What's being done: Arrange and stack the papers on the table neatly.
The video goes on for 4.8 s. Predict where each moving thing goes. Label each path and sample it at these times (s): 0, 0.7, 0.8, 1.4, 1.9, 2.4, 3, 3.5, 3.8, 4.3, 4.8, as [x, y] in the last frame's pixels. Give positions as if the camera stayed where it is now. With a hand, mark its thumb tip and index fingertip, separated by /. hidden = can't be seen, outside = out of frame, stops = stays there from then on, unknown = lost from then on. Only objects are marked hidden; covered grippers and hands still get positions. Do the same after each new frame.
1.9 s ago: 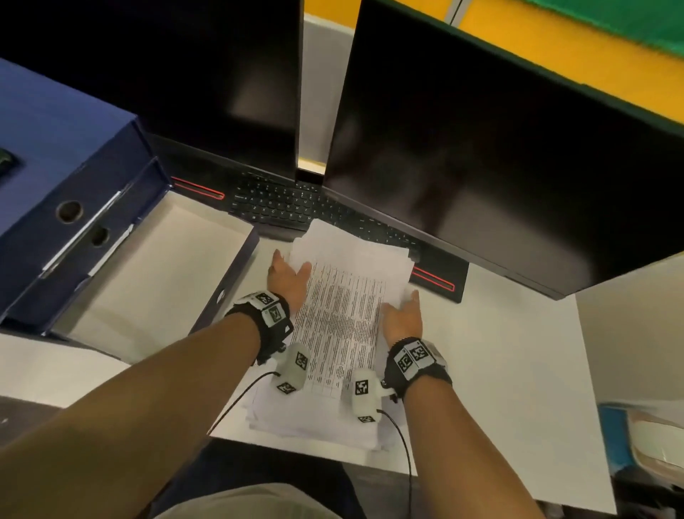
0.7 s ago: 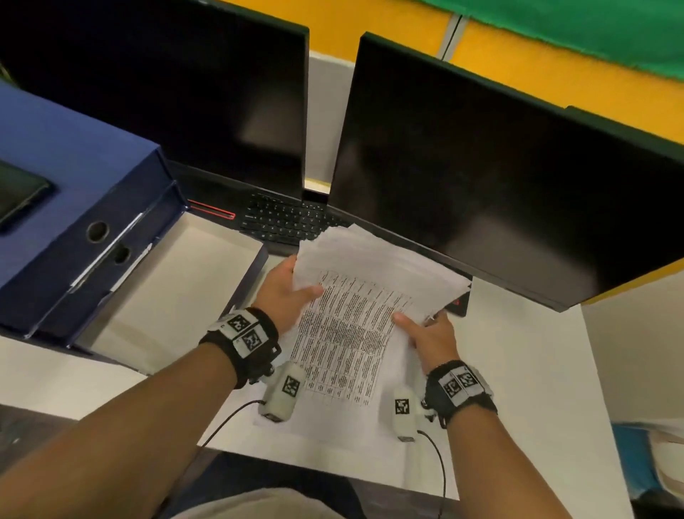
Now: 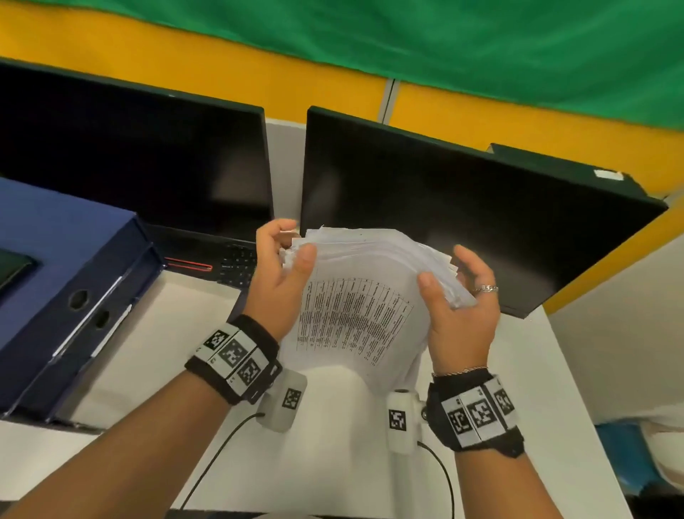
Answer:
left hand: [310, 246]/[298, 224] [313, 227]/[320, 236] [320, 224]/[321, 233] [316, 232]/[318, 233] [307, 226]/[312, 232] [316, 285]/[324, 230] [334, 297]/[327, 264] [323, 270]/[303, 241] [321, 243]/[322, 238] [317, 232]/[317, 227] [307, 226]/[312, 221]
right hand: [425, 273]/[456, 250] [430, 259]/[431, 254] [432, 257]/[435, 254] [442, 257]/[443, 251] [446, 268]/[446, 266] [410, 298]/[419, 286] [406, 310]/[429, 280] [432, 269]/[450, 251] [439, 262]/[435, 260] [438, 255]/[442, 252] [442, 256]/[449, 249]

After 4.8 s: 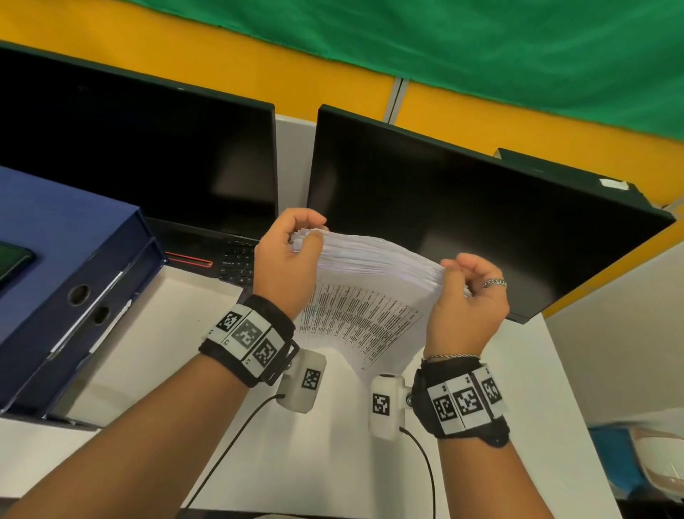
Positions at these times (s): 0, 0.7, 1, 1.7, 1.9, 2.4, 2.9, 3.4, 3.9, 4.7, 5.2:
stack of printed white papers: [370, 302] [372, 297] [372, 297] [372, 298] [370, 298] [371, 303] [366, 301] [369, 309] [381, 297] [407, 270] [401, 284]
left hand: [316, 227]/[321, 223] [343, 248]/[316, 202] [336, 266]/[327, 218] [312, 237]/[316, 230] [304, 238]/[311, 220] [327, 266]/[322, 245] [299, 224]/[307, 208] [334, 279]/[324, 231] [376, 263]/[366, 265] [331, 285]/[281, 227] [318, 255]/[328, 250]
right hand: [452, 262]/[459, 256] [422, 280]/[480, 255] [417, 287]/[437, 273] [454, 269]/[454, 262] [467, 273]/[467, 257] [418, 297]/[440, 282] [408, 303]/[440, 276] [410, 298]/[427, 284] [401, 272]/[413, 259] [452, 294]/[469, 270] [448, 311]/[466, 293]

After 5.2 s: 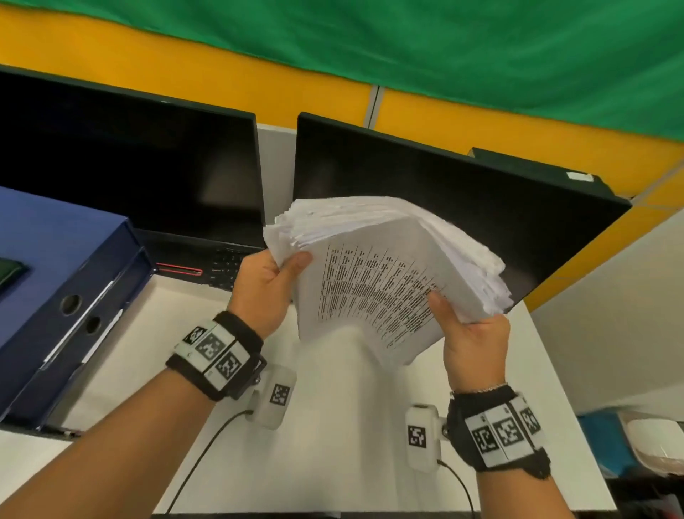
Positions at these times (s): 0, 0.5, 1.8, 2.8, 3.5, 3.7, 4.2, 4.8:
stack of printed white papers: [383, 276] [366, 310] [371, 306] [370, 297] [369, 288] [373, 287] [379, 300] [375, 306]
left hand: [303, 253]/[312, 248] [282, 253]/[310, 260] [325, 262]/[316, 233] [296, 220]/[328, 221] [281, 210]/[320, 212] [291, 213]/[324, 213] [338, 284]/[325, 219] [342, 282]/[322, 252]
right hand: [429, 299]/[442, 279] [418, 306]/[434, 293] [406, 313]/[449, 285] [414, 303]/[438, 282] [404, 314]/[439, 271] [405, 314]/[440, 273] [419, 296]/[432, 288] [418, 304]/[443, 273]

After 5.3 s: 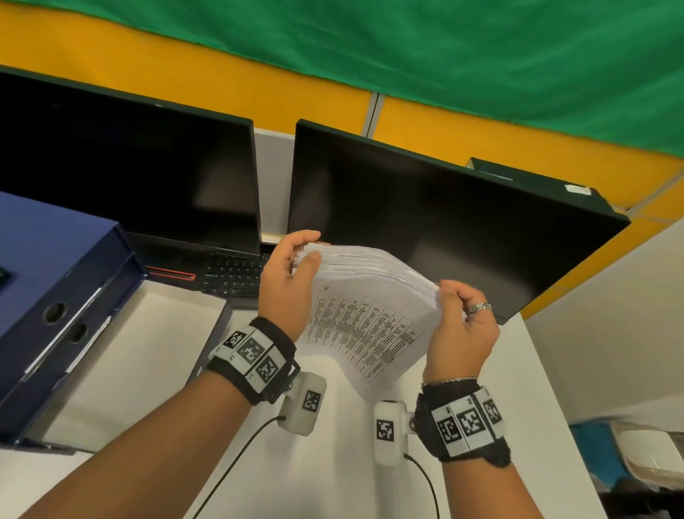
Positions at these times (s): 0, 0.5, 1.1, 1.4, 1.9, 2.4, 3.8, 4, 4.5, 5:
stack of printed white papers: [369, 314] [366, 304] [368, 312] [366, 312] [362, 304] [363, 300] [370, 296] [374, 269] [350, 381] [351, 377]
left hand: [311, 250]/[316, 235] [300, 233]/[307, 214] [327, 283]/[326, 257] [329, 268]/[321, 245] [311, 246]/[315, 237] [303, 229]/[310, 217] [350, 277]/[343, 209] [343, 251]/[329, 250] [292, 346]/[262, 335] [288, 355]/[278, 356]
right hand: [446, 286]/[441, 283] [428, 295]/[464, 271] [416, 305]/[441, 289] [438, 280]/[439, 275] [432, 274]/[428, 278] [450, 279]/[476, 264] [392, 285]/[400, 279] [410, 275]/[460, 246] [402, 382]/[417, 382] [405, 386]/[414, 378]

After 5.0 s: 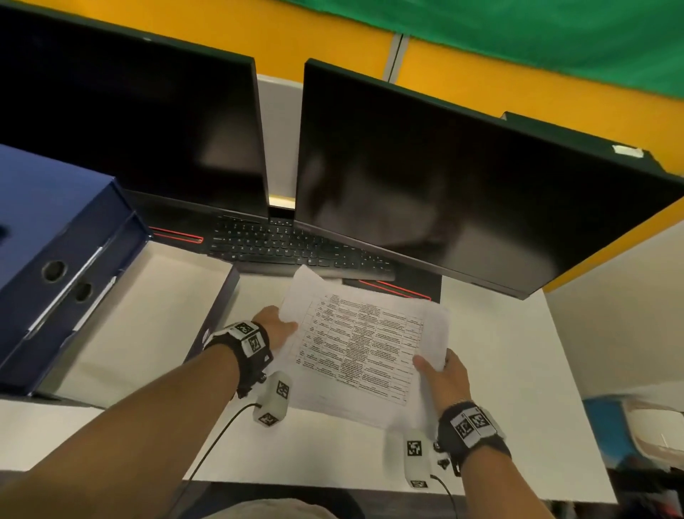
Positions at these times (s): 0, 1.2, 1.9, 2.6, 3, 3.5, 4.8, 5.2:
stack of printed white papers: [360, 347] [363, 315] [362, 322] [357, 328] [361, 331] [410, 258] [369, 281] [376, 286]
left hand: [297, 322]/[286, 322] [296, 263]/[301, 263] [322, 292]/[320, 281] [308, 295]/[317, 272] [324, 307]/[328, 284] [342, 272]/[348, 252] [281, 208]/[320, 206] [329, 256]/[329, 228]
right hand: [415, 358]/[425, 350] [454, 318]/[461, 316] [430, 320]/[439, 311] [426, 330]/[434, 307] [430, 328]/[432, 319] [437, 283]/[469, 252] [410, 298]/[460, 267] [412, 293]/[430, 276]

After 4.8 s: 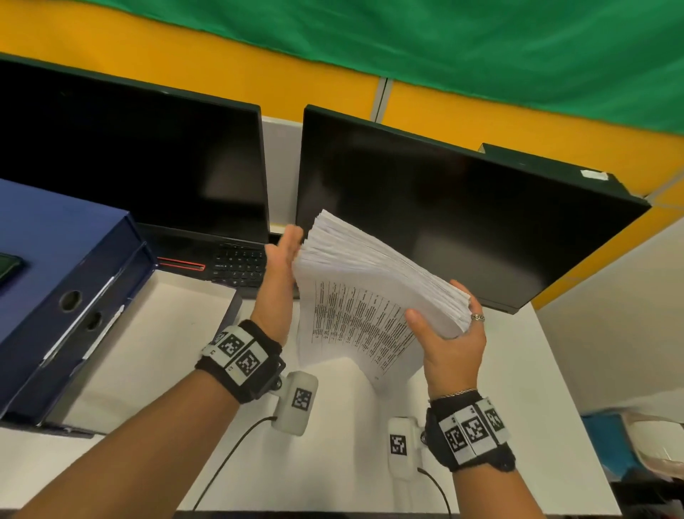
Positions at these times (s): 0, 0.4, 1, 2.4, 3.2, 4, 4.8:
stack of printed white papers: [369, 300] [375, 304] [376, 304] [368, 351] [366, 334] [360, 334] [356, 344]
left hand: [288, 236]/[321, 232] [330, 278]/[328, 252] [342, 284]/[331, 256] [307, 326]/[304, 313] [300, 291]/[302, 287] [320, 314]/[320, 287] [305, 319]/[309, 300]
right hand: [407, 314]/[451, 284] [408, 310]/[424, 293] [405, 304]/[421, 290] [428, 365]/[436, 361] [440, 340]/[457, 319] [407, 349]/[437, 311] [419, 350]/[424, 340]

